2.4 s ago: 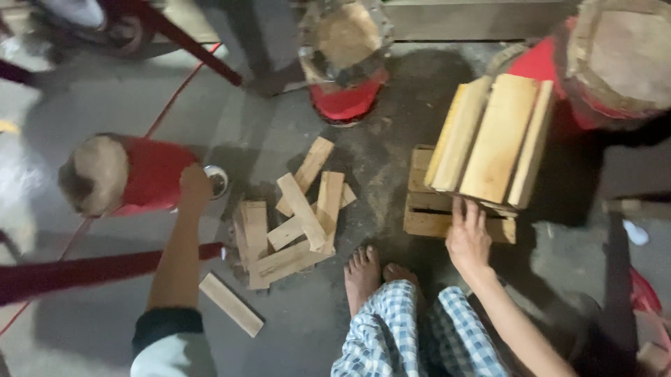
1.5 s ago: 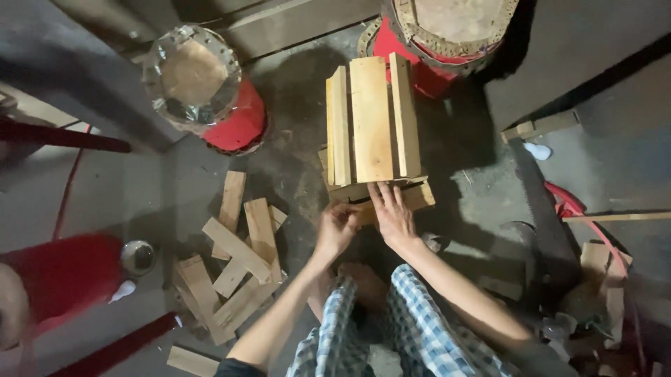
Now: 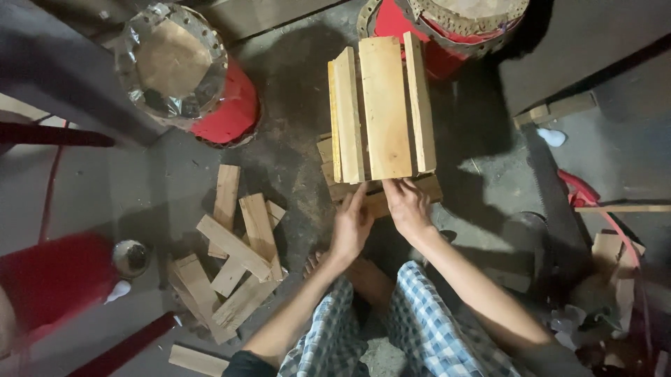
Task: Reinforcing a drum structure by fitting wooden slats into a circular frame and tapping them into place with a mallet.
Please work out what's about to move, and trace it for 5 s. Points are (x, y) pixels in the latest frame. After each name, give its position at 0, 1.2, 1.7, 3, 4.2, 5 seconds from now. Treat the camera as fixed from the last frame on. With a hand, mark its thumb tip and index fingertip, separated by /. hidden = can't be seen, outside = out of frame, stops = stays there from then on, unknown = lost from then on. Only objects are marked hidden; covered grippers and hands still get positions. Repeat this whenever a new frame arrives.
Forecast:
left hand: (369, 215)/(365, 184) (357, 205)/(369, 181) (359, 204)/(357, 196) (364, 184)/(364, 179) (364, 190)/(368, 185) (375, 178)/(371, 181)
right hand: (385, 185)/(379, 170) (384, 174)/(389, 187) (383, 178)/(384, 187) (381, 184)/(381, 188) (386, 169)/(382, 183) (386, 168)/(394, 178)

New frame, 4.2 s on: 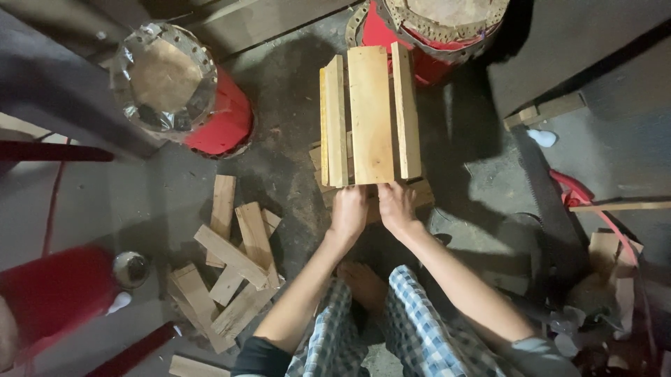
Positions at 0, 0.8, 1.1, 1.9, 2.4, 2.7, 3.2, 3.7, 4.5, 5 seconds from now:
claw hammer with wooden handle: (441, 240) (441, 240) (441, 240) (441, 240) (441, 240) (441, 240) (441, 240) (441, 240) (441, 240) (446, 256)
left hand: (359, 195)/(363, 190) (367, 183)/(364, 186) (364, 180)/(365, 185) (358, 184)/(363, 185) (359, 188)/(363, 187) (365, 184)/(364, 183) (368, 182)/(363, 182) (368, 183)/(364, 180) (369, 183)/(365, 179) (365, 187)/(364, 177)
right hand: (378, 173)/(376, 188) (378, 173)/(388, 182) (379, 178)/(385, 184) (379, 182)/(379, 187) (378, 181)/(385, 184) (377, 178)/(381, 182) (377, 185)/(372, 172) (377, 190)/(367, 178) (377, 194)/(368, 179) (436, 268)/(442, 246)

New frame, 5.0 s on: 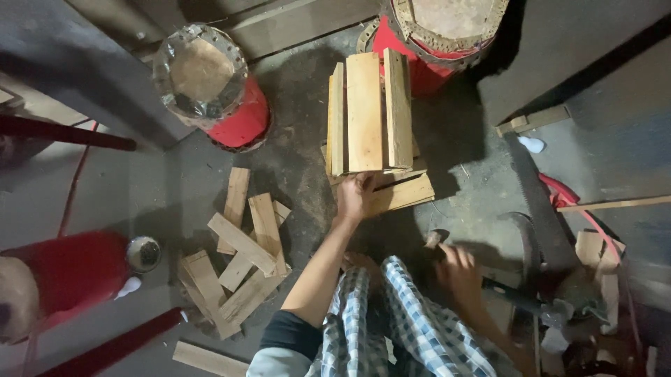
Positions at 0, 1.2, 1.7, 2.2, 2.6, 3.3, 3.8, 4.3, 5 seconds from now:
claw hammer with wooden handle: (446, 253) (401, 202) (394, 196) (395, 194) (390, 198) (392, 198) (389, 197) stops
right hand: (436, 265)/(442, 244) (398, 213)/(396, 214) (392, 206)/(392, 198) (396, 205)/(391, 200) (389, 205)/(389, 204) (388, 202)/(389, 204) (386, 200)/(386, 209) (387, 210)/(384, 189) (383, 197)/(383, 205)

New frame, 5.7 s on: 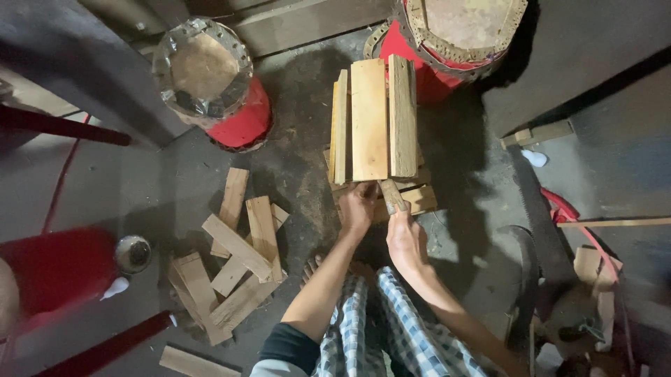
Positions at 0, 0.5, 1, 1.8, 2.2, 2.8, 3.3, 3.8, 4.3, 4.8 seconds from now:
claw hammer with wooden handle: (395, 204) (395, 206) (394, 205) (397, 203) (395, 206) (395, 207) (421, 259) (456, 265) (462, 256) (462, 256)
right hand: (409, 211)/(387, 207) (392, 214)/(392, 206) (393, 218)/(394, 209) (402, 209)/(398, 205) (410, 210)/(396, 202) (391, 216)/(390, 196) (429, 278)/(439, 253) (455, 284)/(461, 263) (375, 186)/(376, 175) (379, 178)/(380, 181)

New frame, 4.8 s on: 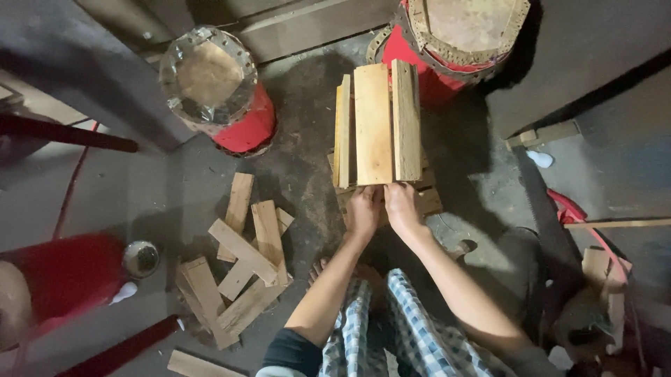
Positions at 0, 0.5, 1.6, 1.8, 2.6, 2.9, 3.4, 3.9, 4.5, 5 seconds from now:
claw hammer with wooden handle: (459, 253) (459, 253) (459, 253) (459, 253) (459, 253) (459, 253) (459, 253) (470, 286) (439, 233) (414, 171)
left hand: (381, 191)/(380, 186) (375, 197)/(382, 183) (362, 182)/(341, 147) (360, 172)/(338, 148) (362, 187)/(354, 179) (359, 187)/(356, 181) (356, 187)/(354, 183) (355, 189)/(351, 187) (358, 182)/(357, 189) (360, 183)/(353, 182)
right hand: (382, 181)/(383, 184) (381, 180)/(392, 179) (383, 183)/(389, 181) (383, 183)/(391, 181) (380, 183)/(392, 174) (381, 184)/(386, 178) (459, 287)/(467, 270) (465, 297)/(464, 296) (419, 240)/(412, 226) (408, 203)/(397, 188)

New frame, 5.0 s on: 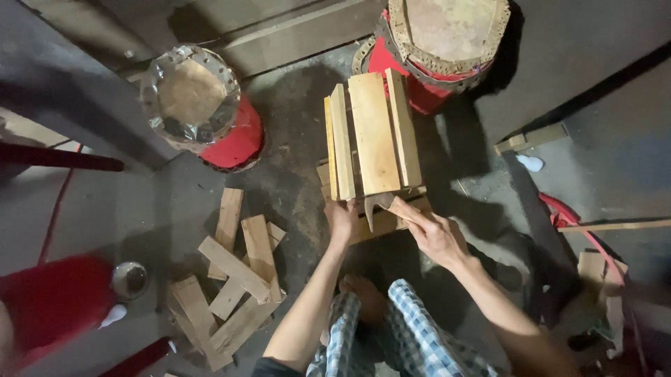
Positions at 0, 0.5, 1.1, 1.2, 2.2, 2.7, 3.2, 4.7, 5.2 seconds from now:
claw hammer with wooden handle: (405, 212) (389, 196) (388, 193) (389, 196) (387, 215) (391, 206) (394, 198) (385, 199) (387, 205)
left hand: (353, 201)/(345, 199) (350, 199)/(346, 200) (351, 199)/(343, 198) (350, 198)/(342, 197) (353, 201)/(332, 195) (350, 200)/(347, 201) (354, 203)/(339, 194) (352, 202)/(351, 197) (357, 203)/(354, 202)
right hand: (401, 222)/(390, 207) (408, 222)/(397, 210) (405, 223)/(392, 205) (404, 225)/(391, 209) (414, 252)/(401, 230) (406, 236)/(395, 215) (395, 224)/(386, 202) (402, 229)/(390, 208) (400, 231)/(391, 211)

